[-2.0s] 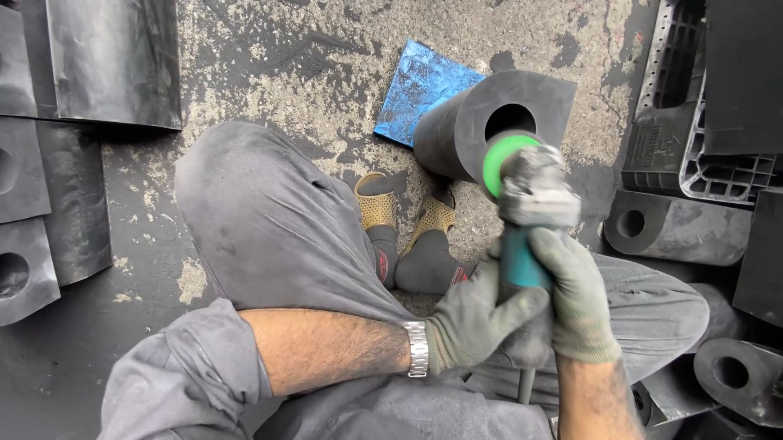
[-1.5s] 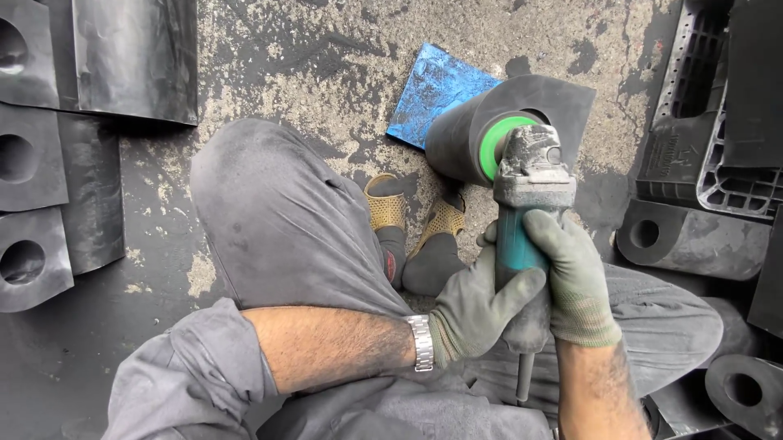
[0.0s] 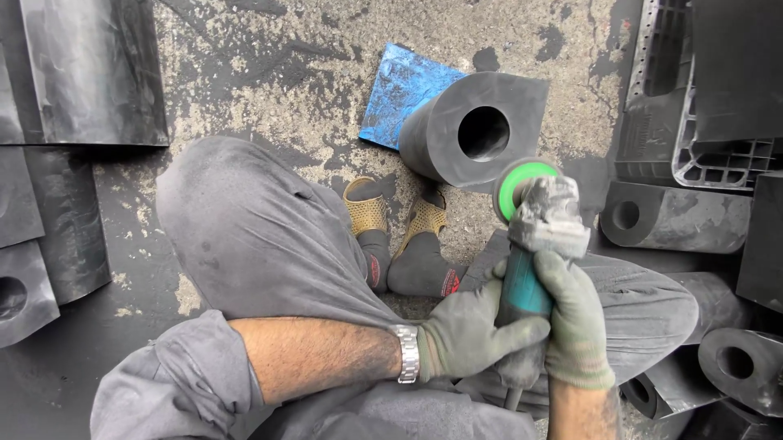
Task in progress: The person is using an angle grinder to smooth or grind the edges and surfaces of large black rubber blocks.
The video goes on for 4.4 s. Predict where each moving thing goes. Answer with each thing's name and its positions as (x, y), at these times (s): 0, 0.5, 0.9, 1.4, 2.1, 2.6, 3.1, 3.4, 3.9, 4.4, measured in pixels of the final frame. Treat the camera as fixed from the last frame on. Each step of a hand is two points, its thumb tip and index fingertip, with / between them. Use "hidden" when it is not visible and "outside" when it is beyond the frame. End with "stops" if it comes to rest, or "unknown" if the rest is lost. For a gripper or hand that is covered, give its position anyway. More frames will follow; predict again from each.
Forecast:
teal angle grinder with green disc: (536, 251) (540, 235) (536, 243) (552, 275) (531, 252) (545, 259) (536, 252) (537, 257) (532, 237) (581, 277)
left hand: (541, 333)/(503, 298) (543, 314)/(501, 278) (539, 318)/(501, 288) (551, 368)/(503, 319) (541, 339)/(504, 308) (547, 338)/(506, 306) (541, 334)/(500, 305) (542, 336)/(502, 307) (535, 318)/(494, 289) (569, 380)/(520, 315)
right hand: (548, 254)/(515, 258) (559, 238)/(523, 238) (553, 240)/(517, 243) (584, 281)/(538, 267) (536, 260)/(508, 261) (547, 259)/(516, 257) (538, 256)/(509, 259) (537, 259)/(508, 259) (528, 242)/(502, 240) (588, 286)/(560, 271)

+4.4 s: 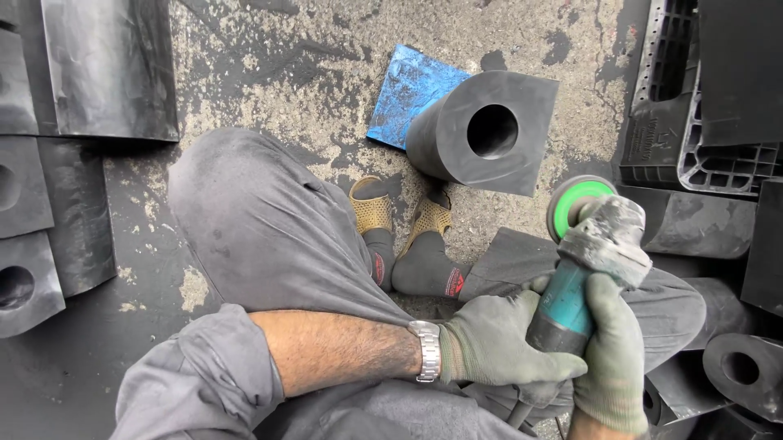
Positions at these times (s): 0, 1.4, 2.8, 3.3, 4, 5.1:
teal angle grinder with green disc: (585, 271) (576, 260) (552, 257) (541, 253) (576, 252) (593, 256)
left hand: (572, 372)/(523, 310) (482, 119)/(475, 86) (470, 115)/(480, 80) (467, 112)/(479, 76) (467, 110)/(475, 77) (474, 103)/(480, 75)
right hand: (592, 279)/(563, 265) (546, 276)/(572, 233) (528, 280)/(560, 230) (519, 282)/(552, 228) (541, 276)/(569, 230) (563, 279)/(586, 242)

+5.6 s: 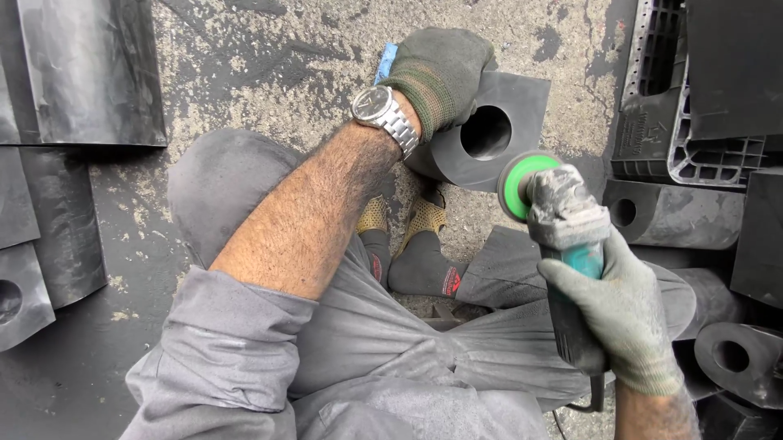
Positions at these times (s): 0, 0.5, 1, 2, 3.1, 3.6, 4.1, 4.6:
teal angle grinder with green disc: (571, 242) (579, 237) (576, 241) (566, 267) (581, 222) (567, 283) (543, 254) (540, 255)
right hand: (543, 269)/(566, 227) (553, 266)/(572, 227) (549, 266)/(571, 228) (546, 288)/(569, 241) (556, 251)/(574, 213) (541, 305)/(567, 260) (518, 278)/(550, 229) (515, 277)/(546, 227)

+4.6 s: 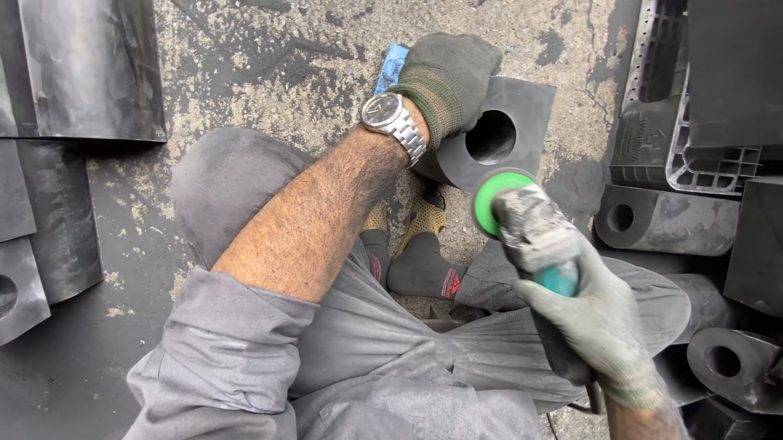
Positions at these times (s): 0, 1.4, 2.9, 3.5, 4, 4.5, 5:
teal angle grinder with green disc: (546, 260) (580, 250) (637, 339) (618, 331) (618, 335) (566, 289) (550, 309)
black rubber block with hole: (482, 136) (481, 133) (498, 139) (501, 139) (441, 70) (427, 113) (439, 121)
left hand: (468, 110)/(479, 72) (469, 109)/(477, 69) (503, 214)/(509, 151) (508, 204)/(495, 160) outside (389, 113)/(349, 136) (404, 120)/(368, 130)
right hand: (521, 282)/(552, 232) (546, 273)/(574, 224) (629, 343)/(636, 314) (608, 338)/(617, 305) (607, 342)/(613, 313) (553, 299)/(560, 272) (520, 327)/(579, 279)

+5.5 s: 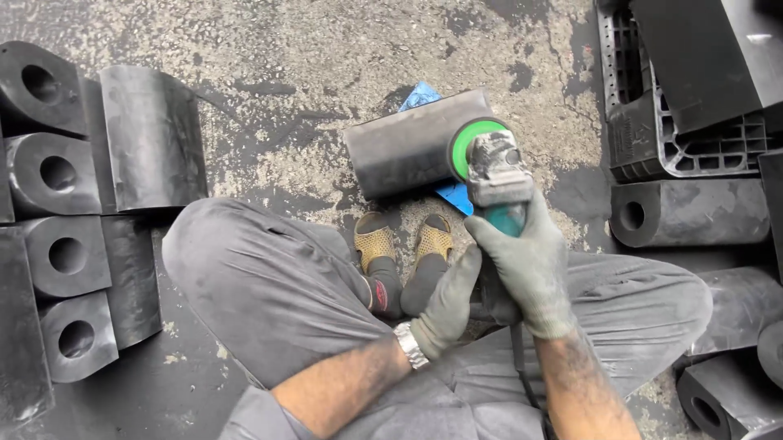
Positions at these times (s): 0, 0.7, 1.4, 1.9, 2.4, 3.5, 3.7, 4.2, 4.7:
teal angle grinder with green disc: (499, 205) (348, 174) (391, 153) (370, 154) (340, 171) (384, 158) (410, 150) (448, 144) (485, 137)
left hand: (466, 250)/(489, 247) (344, 212)/(366, 202) (381, 188)/(405, 182) (364, 195)/(389, 185) (340, 211)/(366, 210) (386, 200)/(395, 196) (403, 189)/(423, 183) (435, 185)/(456, 184) (469, 172)/(483, 186)
right hand: (467, 223)/(503, 186) (333, 188)/(361, 146) (371, 166)/(395, 137) (351, 168)/(374, 133) (327, 186)/(356, 144) (363, 169)/(386, 133) (391, 163)/(414, 131) (428, 154)/(452, 132) (462, 143)/(483, 128)

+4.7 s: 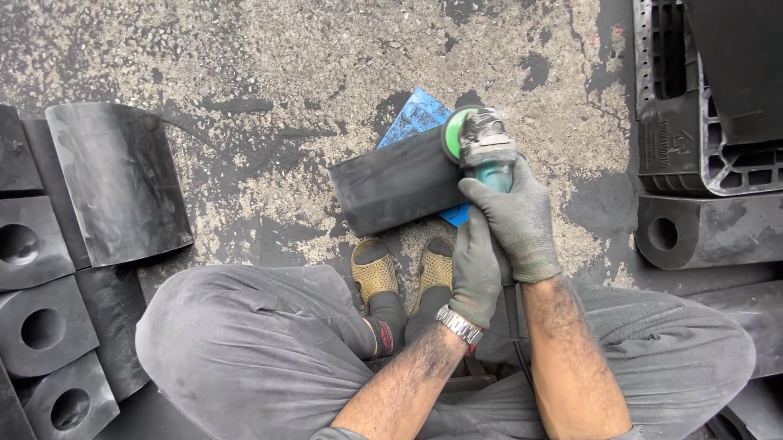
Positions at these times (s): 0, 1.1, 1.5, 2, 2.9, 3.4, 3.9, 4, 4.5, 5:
teal angle grinder with green disc: (489, 169) (604, 226) (640, 275) (642, 275) (623, 278) (626, 284) (621, 285) (620, 286) (653, 292) (683, 302)
black rubber block with hole: (414, 178) (414, 178) (414, 178) (409, 160) (313, 208) (364, 195) (439, 170) (443, 179) (534, 203) (472, 191)
left hand: (471, 210)/(489, 216) (596, 288)/(564, 268) (606, 331)/(575, 313) (491, 165)/(501, 149) (360, 244)/(317, 232) (389, 192)/(369, 165) (463, 122)/(424, 137) (460, 138)/(420, 156) (517, 272)/(519, 219) (552, 208)/(505, 198)
right hand: (462, 186)/(487, 160) (596, 227)/(602, 210) (644, 286)/(601, 266) (653, 291)/(616, 263) (633, 290)/(592, 265) (638, 300)/(599, 270) (632, 300)/(602, 269) (630, 299)/(600, 268) (661, 310)/(625, 272) (704, 318)/(666, 285)

